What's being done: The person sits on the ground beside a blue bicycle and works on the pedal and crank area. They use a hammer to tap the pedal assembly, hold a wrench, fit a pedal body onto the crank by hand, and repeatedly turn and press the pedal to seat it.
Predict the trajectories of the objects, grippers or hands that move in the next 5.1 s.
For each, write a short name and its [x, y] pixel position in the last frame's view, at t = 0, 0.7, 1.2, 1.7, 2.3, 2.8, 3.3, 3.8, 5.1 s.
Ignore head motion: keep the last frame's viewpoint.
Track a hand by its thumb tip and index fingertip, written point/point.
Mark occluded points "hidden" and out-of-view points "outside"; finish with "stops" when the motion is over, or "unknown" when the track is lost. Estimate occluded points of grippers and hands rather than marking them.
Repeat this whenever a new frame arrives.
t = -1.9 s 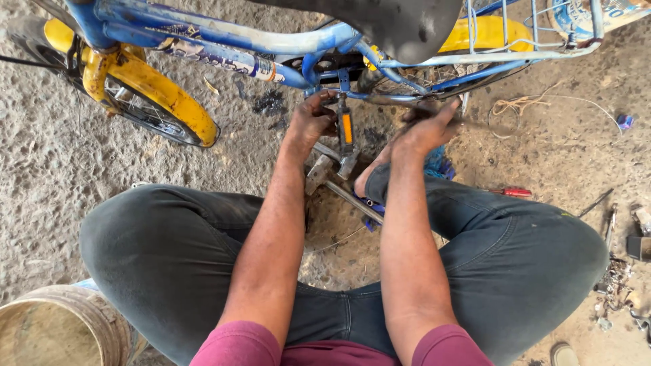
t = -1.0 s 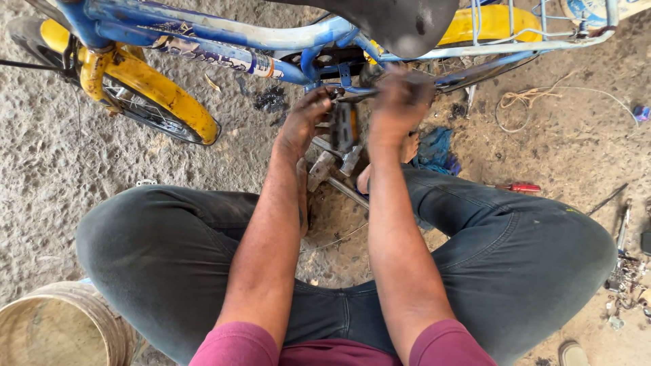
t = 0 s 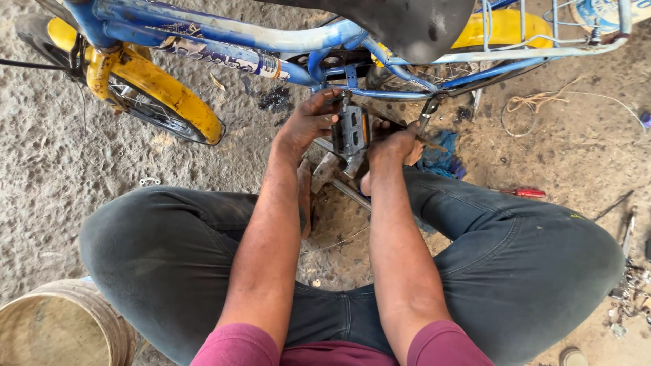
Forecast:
long flat metal wrench: [392, 122] [387, 104] [378, 88] [399, 126] [373, 131] [379, 124] [281, 121] [418, 116] [386, 91]
left hand: [338, 120]/[340, 92] [324, 99]/[334, 90] [318, 107]/[329, 89] [334, 122]/[338, 90] [330, 125]/[334, 90] [328, 121]/[334, 90] [307, 100]/[324, 88] [334, 118]/[339, 91] [329, 114]/[336, 89]
right hand: [420, 122]/[402, 112] [412, 92]/[403, 93] [382, 75]/[386, 78] [425, 121]/[406, 115] [387, 128]/[368, 120] [403, 115]/[384, 115] [278, 120]/[295, 115] [455, 112]/[434, 107] [378, 81]/[389, 76]

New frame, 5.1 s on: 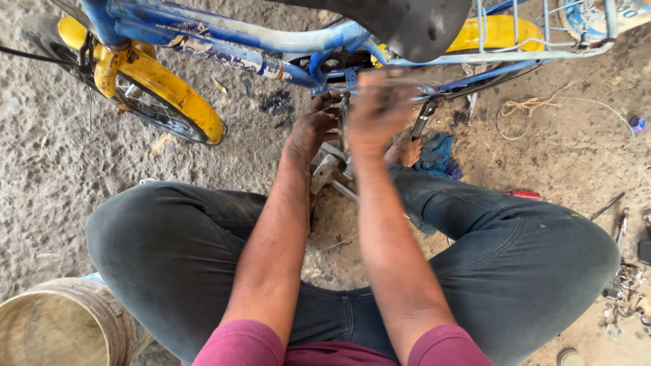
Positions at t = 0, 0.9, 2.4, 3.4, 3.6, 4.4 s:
long flat metal wrench: [387, 89] [373, 132] [424, 99] [372, 92] [279, 128] [394, 123]
left hand: [330, 114]/[336, 91] [334, 126]/[337, 93] [332, 123]/[336, 92] [310, 92]/[335, 92] [297, 97]/[322, 91] [339, 117]/[338, 94]
right hand: [379, 80]/[389, 76] [392, 129]/[375, 121] [469, 92]/[450, 91] [362, 86]/[366, 90] [277, 122]/[291, 115] [417, 116]/[398, 109]

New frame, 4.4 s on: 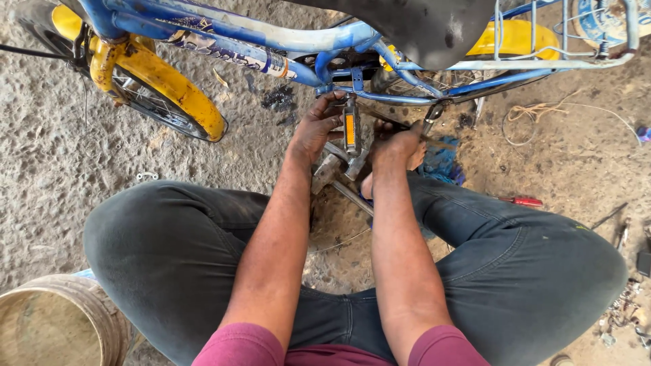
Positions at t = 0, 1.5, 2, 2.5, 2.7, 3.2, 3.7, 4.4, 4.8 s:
long flat metal wrench: [399, 125] [403, 121] [378, 129] [404, 103] [332, 95] [282, 121] [426, 104] [384, 123] [388, 114]
left hand: [342, 117]/[343, 94] [320, 91]/[344, 95] [319, 91]/[342, 97] [323, 90]/[343, 95] [322, 94]/[342, 96] [311, 94]/[335, 92] [328, 92]/[345, 95] stops
right hand: [423, 119]/[404, 111] [436, 116]/[420, 113] [398, 127]/[381, 120] [419, 91]/[410, 91] [338, 90]/[350, 93] [281, 127]/[289, 115] [473, 95]/[460, 96] [405, 121]/[386, 118] [414, 103]/[394, 105]

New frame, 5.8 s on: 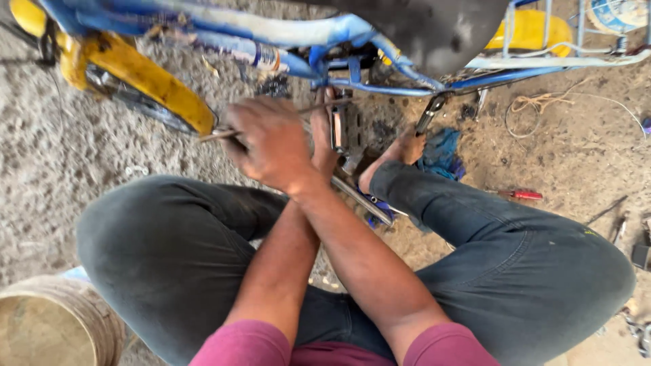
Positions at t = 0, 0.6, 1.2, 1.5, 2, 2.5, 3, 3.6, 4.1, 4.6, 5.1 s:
long flat metal wrench: [275, 118] [303, 123] [317, 112] [344, 118] [297, 123] [328, 113] [311, 115] [345, 109] [344, 108] [359, 98] [383, 100]
black pedal with orange reflectors: [346, 127] [361, 129] [358, 133] [348, 133] [333, 134] [281, 132] [271, 128] [292, 128] [290, 125] [298, 128] hidden
left hand: [332, 117]/[325, 106] [339, 122]/[327, 100] [342, 133]/[321, 112] [345, 140]/[318, 121] [334, 140]/[318, 134] [287, 139]/[271, 137] [286, 121]/[262, 122] [299, 107]/[283, 105] [297, 108]/[283, 107] [303, 103]/[287, 102] [340, 101]/[323, 101]
right hand: [230, 144]/[235, 124] [259, 157]/[257, 141] [287, 121]/[299, 116] [318, 101]/[326, 107] [278, 128]/[287, 120] [324, 86]/[321, 94] [291, 98]/[302, 115] [393, 92]/[376, 103] [400, 96]/[389, 103] [413, 67]/[403, 80] [450, 91]/[434, 91]

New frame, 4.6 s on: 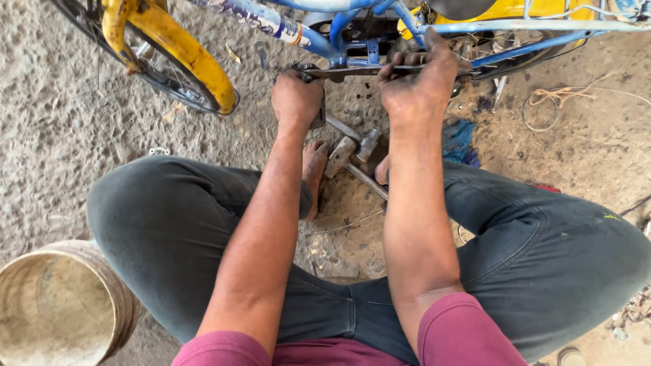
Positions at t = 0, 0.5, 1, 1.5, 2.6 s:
long flat metal wrench: [376, 70] [400, 82] [398, 85] [392, 77] [423, 114]
black pedal with orange reflectors: [315, 105] hidden hidden hidden [357, 104]
left hand: [322, 79]/[306, 80] [357, 78]/[340, 79] [347, 77]/[337, 81] [337, 80]/[329, 83] [352, 75]/[353, 82]
right hand: [431, 37]/[421, 51] [467, 71]/[451, 71] [456, 74]/[451, 77] [456, 63]/[451, 74] [472, 97]/[456, 87]

